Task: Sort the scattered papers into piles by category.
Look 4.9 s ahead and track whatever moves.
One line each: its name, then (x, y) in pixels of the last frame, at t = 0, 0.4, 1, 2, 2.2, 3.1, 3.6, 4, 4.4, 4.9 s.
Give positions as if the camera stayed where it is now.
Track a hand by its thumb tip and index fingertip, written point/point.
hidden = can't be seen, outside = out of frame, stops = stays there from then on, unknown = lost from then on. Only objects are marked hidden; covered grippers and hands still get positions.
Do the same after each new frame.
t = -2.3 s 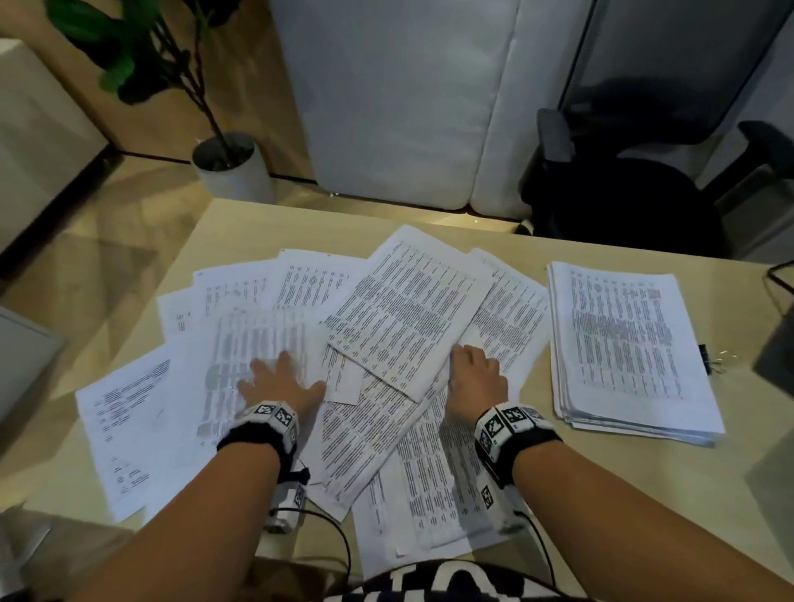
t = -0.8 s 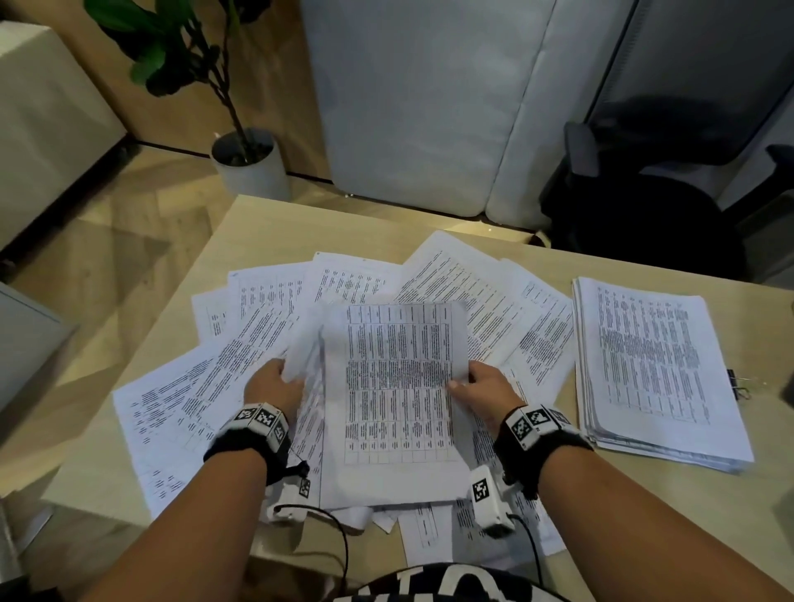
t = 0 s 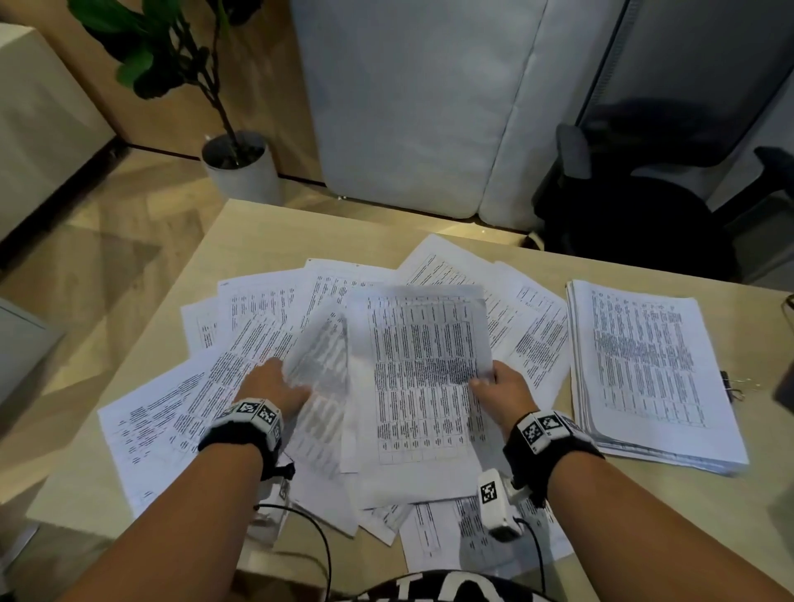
first bundle of printed sheets: (416, 387) (396, 377) (384, 375) (434, 342) (459, 313) (452, 327) (542, 353) (646, 363) (644, 371) (653, 371)
left hand: (313, 387)/(286, 374) (348, 357)/(347, 360) (332, 379)/(321, 365) (402, 346)/(371, 321) (412, 334)/(408, 282) (410, 356)/(400, 327) (487, 363)/(495, 332) (589, 400)/(603, 366) (603, 414)/(602, 376) (558, 404)/(554, 376)
right hand: (474, 380)/(472, 376) (456, 361)/(461, 379) (487, 363)/(491, 340) (506, 358)/(501, 314) (501, 358)/(537, 311) (504, 364)/(503, 347) (616, 384)/(607, 365) (740, 421)/(730, 392) (735, 434)/(738, 389) (629, 415)/(618, 387)

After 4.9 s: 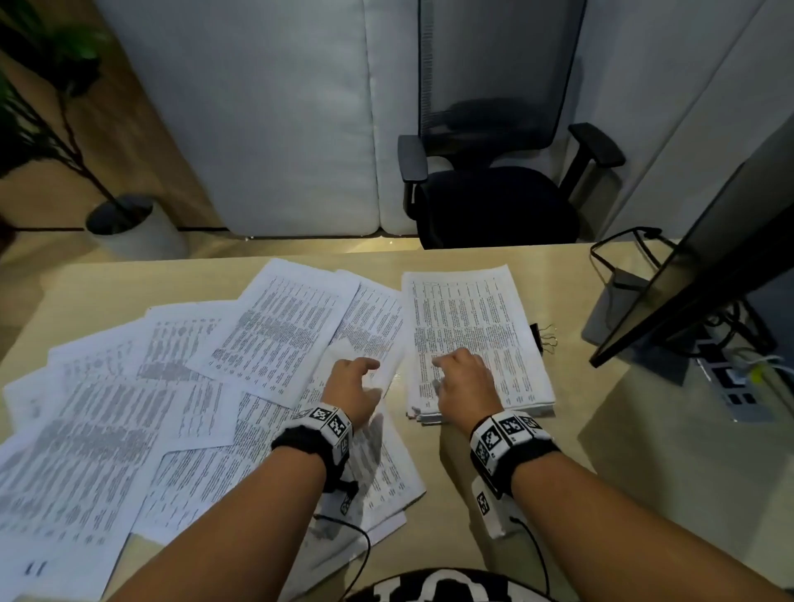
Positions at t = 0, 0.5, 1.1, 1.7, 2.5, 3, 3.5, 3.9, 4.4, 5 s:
second bundle of printed sheets: (275, 330) (275, 330) (301, 314) (292, 328) (231, 423) (249, 408) (244, 418) (250, 375) (267, 411) (267, 402)
left hand: (379, 389)/(377, 363) (206, 437)/(192, 412) (195, 435)/(192, 402) (148, 446)/(88, 421) (180, 414)/(162, 392) (184, 417)/(144, 376) (173, 424)/(178, 406) (173, 377)/(178, 370) (132, 420)/(137, 381) (96, 454)/(89, 447)
right hand: (442, 383)/(433, 360) (325, 399)/(325, 379) (279, 408)/(278, 361) (307, 408)/(279, 362) (296, 410)/(281, 407) (338, 348)/(353, 332) (327, 345)/(357, 296) (313, 318)/(302, 318) (302, 363)/(299, 360) (298, 365)/(291, 354)

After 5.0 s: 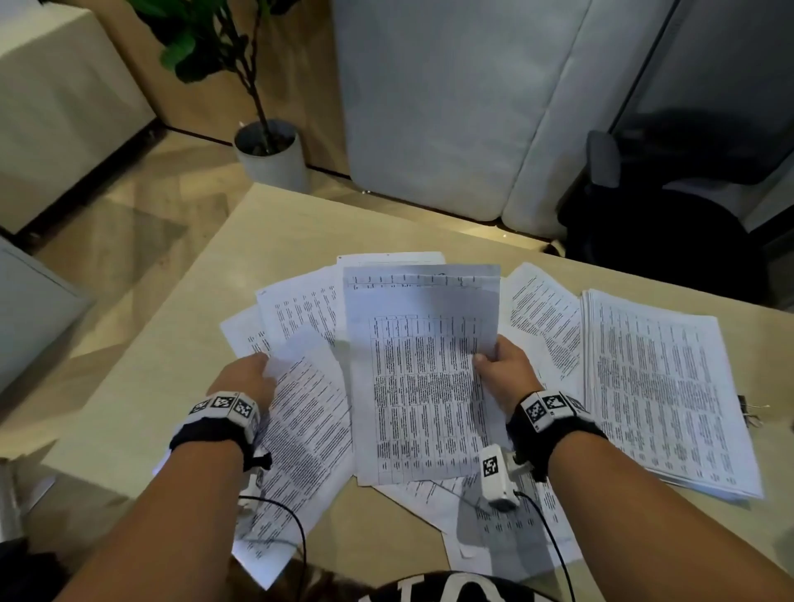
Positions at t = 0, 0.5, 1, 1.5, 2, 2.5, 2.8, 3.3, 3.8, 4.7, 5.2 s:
second bundle of printed sheets: (422, 379) (407, 384) (464, 380) (417, 372) (422, 416) (434, 340) (443, 370) (457, 402) (448, 389) (476, 306) (447, 309)
left hand: (273, 378)/(265, 367) (336, 341)/(342, 337) (352, 364)/(333, 323) (344, 370)/(343, 365) (283, 374)/(241, 329) (274, 289)/(270, 247) (352, 368)/(353, 347) (383, 368)/(356, 384) (389, 354)/(371, 323) (414, 294)/(412, 250) (402, 318)/(391, 281)
right hand: (478, 357)/(470, 343) (465, 372)/(468, 340) (529, 381)/(522, 369) (473, 356)/(478, 337) (479, 376)/(469, 369) (499, 352)/(493, 326) (505, 362)/(503, 349) (521, 396)/(524, 383) (505, 372)/(509, 354) (534, 315)/(557, 277) (506, 321)/(542, 259)

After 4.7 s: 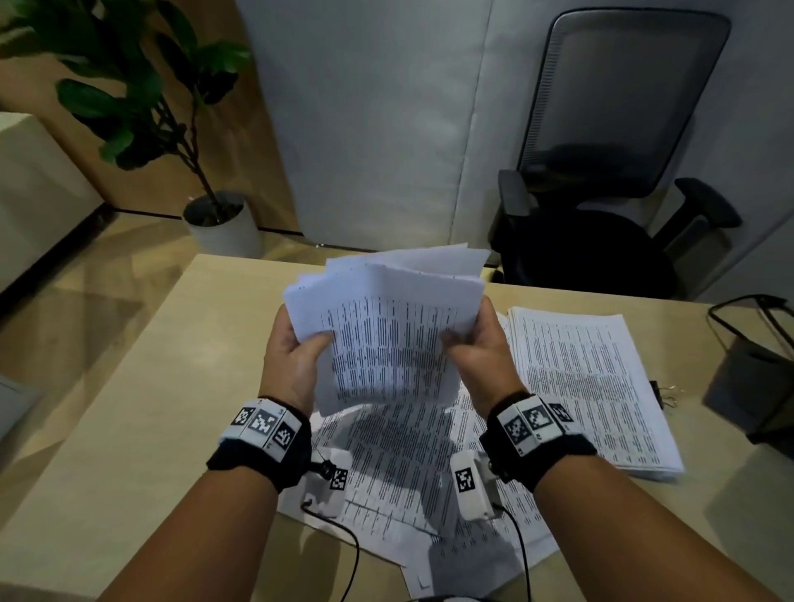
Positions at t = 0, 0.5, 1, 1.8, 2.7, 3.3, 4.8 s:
second bundle of printed sheets: (387, 338) (365, 344) (373, 339) (443, 345) (589, 386) stops
left hand: (331, 336)/(321, 297) (324, 359)/(313, 327) (317, 342)/(306, 312) (389, 384)/(406, 358) (541, 435)/(540, 415) (504, 422)/(497, 404) (328, 434)/(320, 454)
right hand: (441, 337)/(449, 302) (419, 347)/(440, 288) (432, 347)/(434, 310) (509, 386)/(506, 388) (679, 446)/(665, 422) (578, 439)/(569, 416) (448, 438)/(447, 414)

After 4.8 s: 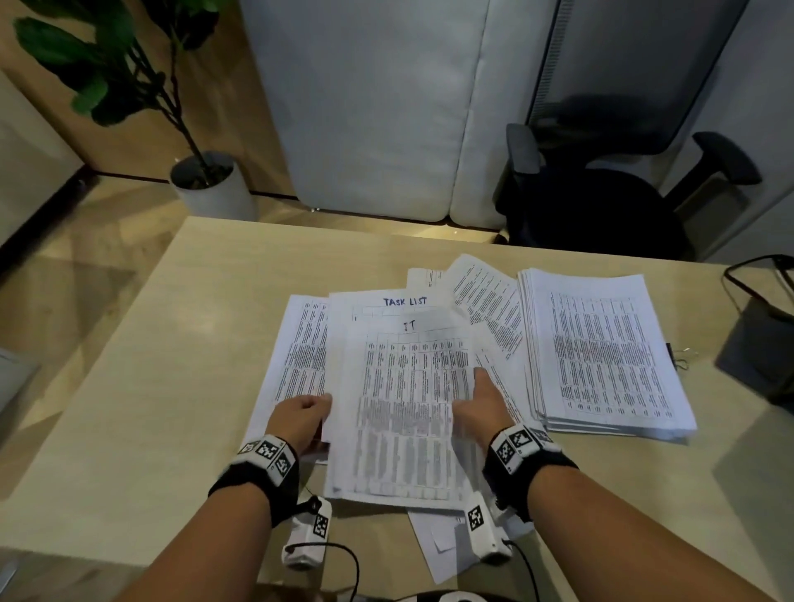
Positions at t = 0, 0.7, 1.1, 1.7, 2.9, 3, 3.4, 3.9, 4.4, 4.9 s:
bundle of sheets headed IT: (403, 410) (417, 392) (418, 401) (404, 381) (398, 383) (401, 358) (396, 335) (386, 390) (382, 415) (390, 402)
left hand: (336, 400)/(329, 419) (315, 424)/(304, 372) (271, 388)/(264, 354) (329, 423)/(317, 419) (331, 407)/(322, 366) (325, 385)/(328, 347) (348, 362)/(334, 322) (324, 395)/(321, 377) (317, 423)/(318, 409) (335, 405)/(332, 387)
right hand: (459, 402)/(456, 379) (474, 378)/(475, 385) (474, 383)/(468, 379) (452, 365)/(457, 371) (451, 373)/(452, 344) (452, 361)/(462, 324) (447, 346)/(452, 308) (482, 377)/(482, 358) (486, 395)/(486, 388) (461, 365)/(458, 359)

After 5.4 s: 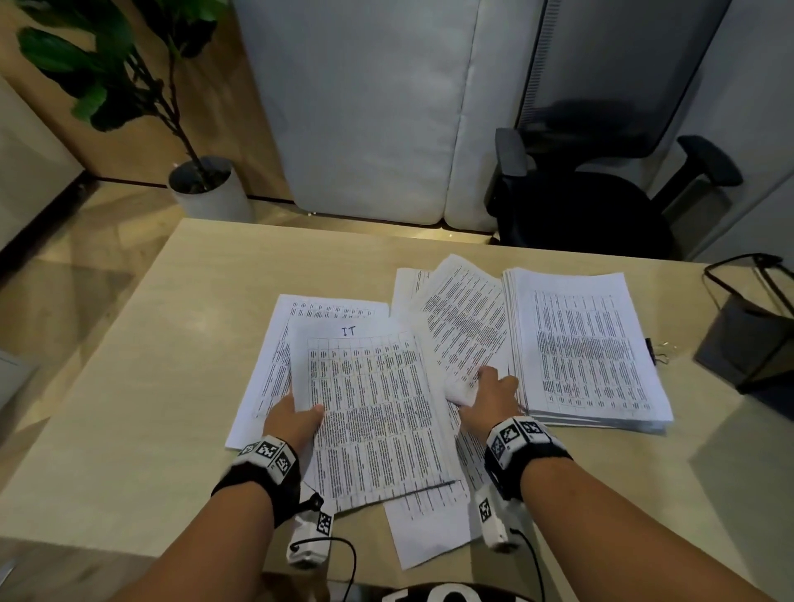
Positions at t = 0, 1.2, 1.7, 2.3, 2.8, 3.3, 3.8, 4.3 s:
bundle of sheets headed IT: (370, 412) (392, 377) (409, 375) (405, 296) (407, 295) (526, 324) (586, 343) (586, 344)
left hand: (321, 410)/(311, 403) (344, 359)/(345, 354) (366, 353)/(362, 343) (347, 300)/(330, 277) (352, 344)/(348, 332) (474, 353)/(465, 320) (534, 372)/(523, 357) (531, 377)/(515, 346)
right hand: (467, 407)/(481, 375) (491, 377)/(495, 353) (460, 372)/(459, 346) (457, 311)/(475, 269) (467, 341)/(465, 348) (596, 355)/(590, 342) (664, 389)/(654, 366) (629, 390)/(621, 352)

